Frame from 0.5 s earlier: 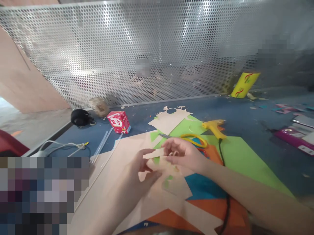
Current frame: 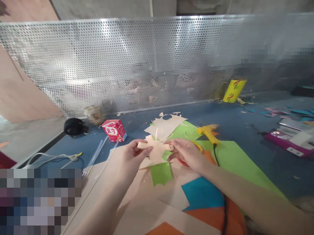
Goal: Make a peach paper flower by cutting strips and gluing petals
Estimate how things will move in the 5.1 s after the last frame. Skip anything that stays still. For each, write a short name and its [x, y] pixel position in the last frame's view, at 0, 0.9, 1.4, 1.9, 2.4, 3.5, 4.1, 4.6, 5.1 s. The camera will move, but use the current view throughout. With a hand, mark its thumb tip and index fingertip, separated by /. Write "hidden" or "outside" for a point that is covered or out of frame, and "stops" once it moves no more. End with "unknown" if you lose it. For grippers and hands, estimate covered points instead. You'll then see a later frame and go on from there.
peach paper flower with green leaves: [157, 151] [160, 163] [159, 168] [162, 168] [161, 168] [160, 173] [157, 167] [134, 150] [138, 155]
long peach paper strip: hidden hidden hidden hidden hidden hidden hidden [149, 165] [160, 143]
left hand: [152, 146]/[148, 144] [155, 159]/[156, 156] [160, 163]/[154, 164] [160, 168]/[154, 167] [160, 166]/[159, 164] [157, 171]/[156, 167] [153, 165]/[151, 160] [134, 145]/[131, 143] [133, 156]/[137, 141]
right hand: [168, 143]/[164, 147] [165, 147]/[164, 152] [163, 153]/[166, 158] [165, 151]/[168, 159] [164, 158]/[166, 157] [165, 164]/[164, 157] [165, 159]/[165, 154] [166, 163]/[158, 158] [167, 148]/[166, 146]

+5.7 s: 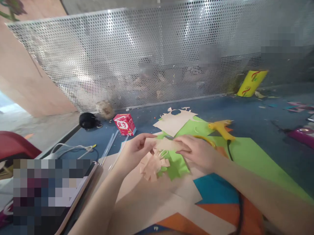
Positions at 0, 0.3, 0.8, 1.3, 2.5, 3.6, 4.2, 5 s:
long peach paper strip: [165, 144] [169, 138] [153, 135] [151, 167] [120, 152] stops
left hand: [155, 142]/[155, 139] [150, 138]/[147, 140] [150, 138]/[145, 136] [134, 142]/[134, 146] [152, 161]/[156, 140] [151, 154]/[145, 132] [153, 159]/[153, 134] [158, 158]/[153, 129]
right hand: [179, 149]/[174, 142] [186, 140]/[181, 138] [206, 127]/[205, 125] [192, 134]/[189, 132] [172, 140]/[168, 145] [173, 140]/[171, 138] [172, 140]/[172, 140] [171, 142]/[171, 139]

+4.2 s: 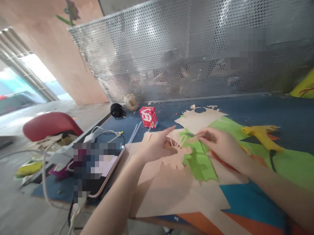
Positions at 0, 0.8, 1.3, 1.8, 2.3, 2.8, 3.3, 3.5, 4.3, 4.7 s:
peach paper flower with green leaves: [175, 157] [184, 156] [190, 156] [189, 152] [191, 151] [190, 148] [190, 148] [187, 147] [156, 136] [186, 153]
short peach paper strip: [193, 139] [198, 139] [201, 140] [196, 137] [194, 135] [189, 132] [189, 132] [188, 133] [159, 124] [190, 135]
left hand: [177, 153]/[177, 128] [182, 152]/[179, 123] [186, 152]/[185, 128] [189, 151]/[189, 132] [194, 147]/[191, 136] [192, 142]/[189, 137] [192, 143]/[190, 140] [185, 144]/[182, 140] [156, 133]/[153, 130] [186, 150]/[186, 144]
right hand: [199, 136]/[198, 137] [199, 138]/[199, 135] [199, 139]/[199, 136] [196, 140]/[194, 140] [197, 143]/[200, 147] [196, 142]/[197, 143] [196, 142]/[200, 144] [195, 144]/[195, 144] [198, 141]/[196, 144] [197, 137]/[197, 149]

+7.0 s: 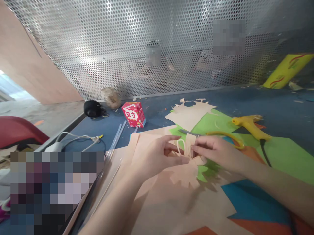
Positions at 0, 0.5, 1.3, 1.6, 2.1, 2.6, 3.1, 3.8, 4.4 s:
peach paper flower with green leaves: [189, 170] [185, 167] [186, 162] [186, 162] [190, 165] [191, 157] [185, 152] [187, 154] [187, 156]
short peach paper strip: [190, 144] [189, 142] [188, 143] [189, 142] [193, 146] [190, 142] [187, 138] [189, 139] [190, 140]
left hand: [190, 164]/[182, 139] [186, 163]/[176, 134] [184, 157]/[178, 131] [186, 158]/[180, 131] [189, 161]/[184, 132] [189, 154]/[181, 129] [189, 148]/[180, 130] [189, 150]/[182, 136] [189, 150]/[180, 129]
right hand: [189, 146]/[191, 155] [191, 145]/[191, 154] [195, 139]/[188, 131] [199, 140]/[187, 127] [203, 141]/[187, 132] [195, 144]/[189, 150] [198, 155]/[191, 153] [194, 144]/[191, 152] [195, 144]/[204, 158]

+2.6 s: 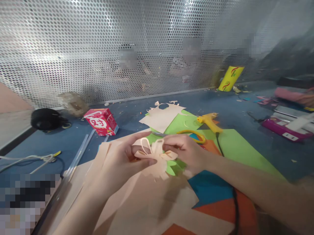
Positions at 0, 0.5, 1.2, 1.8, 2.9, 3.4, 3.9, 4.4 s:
peach paper flower with green leaves: [159, 161] [154, 157] [155, 159] [155, 161] [158, 167] [159, 167] [156, 164] [156, 161]
short peach paper strip: [158, 146] [155, 143] [156, 143] [158, 144] [162, 141] [159, 140] [159, 144] [159, 146]
left hand: [156, 160]/[151, 134] [156, 153]/[150, 136] [156, 155]/[152, 141] [155, 155]/[149, 135] [157, 161]/[152, 140] [156, 161]/[151, 141] [157, 159]/[153, 139] [157, 156]/[150, 143]
right hand: [162, 148]/[157, 155] [165, 158]/[159, 158] [160, 149]/[159, 156] [161, 148]/[171, 160] [163, 140]/[163, 143] [164, 141]/[160, 134] [163, 146]/[154, 146] [164, 149]/[162, 157]

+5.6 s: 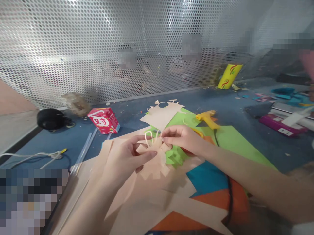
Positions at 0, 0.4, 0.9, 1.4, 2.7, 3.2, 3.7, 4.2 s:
left hand: [157, 151]/[152, 138] [157, 150]/[152, 137] [156, 151]/[152, 140] [157, 151]/[153, 143] [157, 151]/[154, 143] [157, 152]/[153, 143] [157, 152]/[153, 144] [157, 151]/[152, 146]

